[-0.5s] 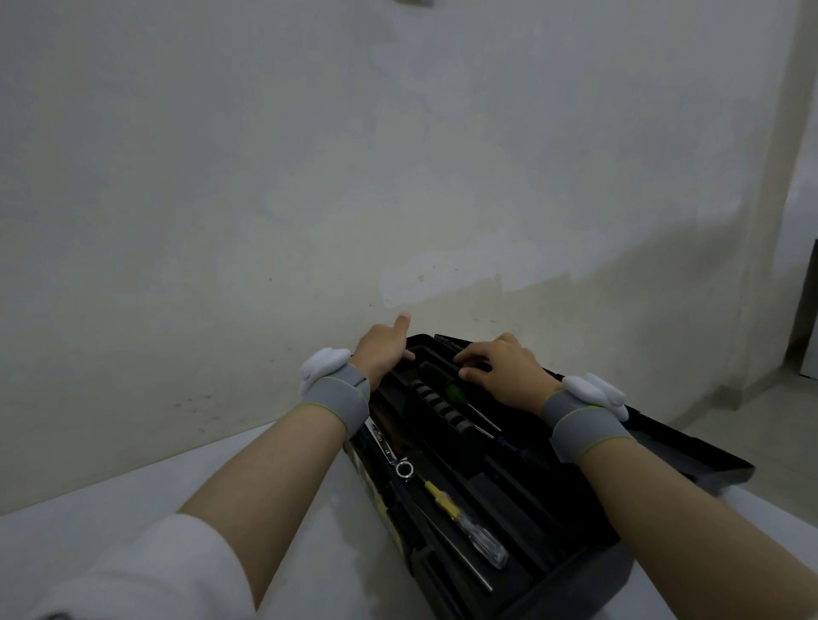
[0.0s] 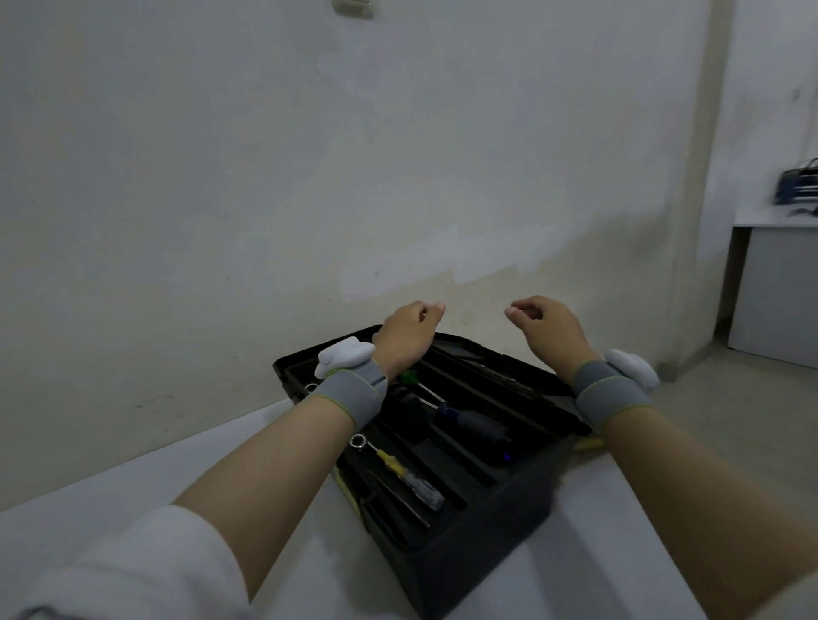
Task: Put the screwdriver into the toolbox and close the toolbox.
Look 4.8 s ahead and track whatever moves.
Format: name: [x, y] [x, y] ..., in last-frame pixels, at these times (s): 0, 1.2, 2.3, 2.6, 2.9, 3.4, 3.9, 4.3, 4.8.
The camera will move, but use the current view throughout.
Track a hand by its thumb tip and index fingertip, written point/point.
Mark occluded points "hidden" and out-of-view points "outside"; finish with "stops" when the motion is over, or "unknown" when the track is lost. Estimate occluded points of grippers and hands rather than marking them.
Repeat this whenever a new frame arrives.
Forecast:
black and yellow toolbox: [441, 460] [441, 462] [451, 443] [446, 441] [447, 441] [425, 460] [400, 472] [404, 463] [400, 463]
left hand: [450, 304]/[442, 323] [564, 393]/[545, 415] [462, 306]/[460, 296] [464, 217]/[462, 200] [487, 204]/[492, 194] [400, 249]/[391, 228] [341, 373]/[324, 330] [325, 435]/[313, 390] [329, 435]/[314, 391]
right hand: [511, 307]/[513, 309] [605, 401]/[601, 415] [642, 197]/[640, 219] [610, 192]/[593, 186] [584, 196]/[568, 197] [506, 267]/[499, 251] [422, 415]/[433, 349] [409, 498]/[403, 410] [355, 479]/[366, 419]

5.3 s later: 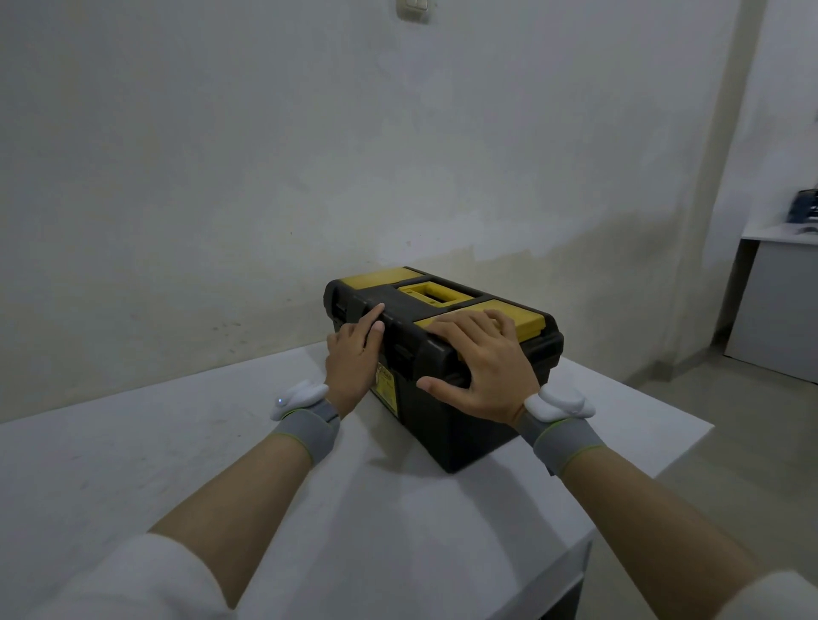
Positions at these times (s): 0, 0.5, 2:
black and yellow toolbox: [437, 358] [438, 336] [407, 299]
left hand: [376, 322]/[380, 304] [421, 322]/[418, 299] [403, 304]/[399, 278]
right hand: [419, 374]/[429, 330] [509, 330]/[517, 305] [445, 294]/[472, 274]

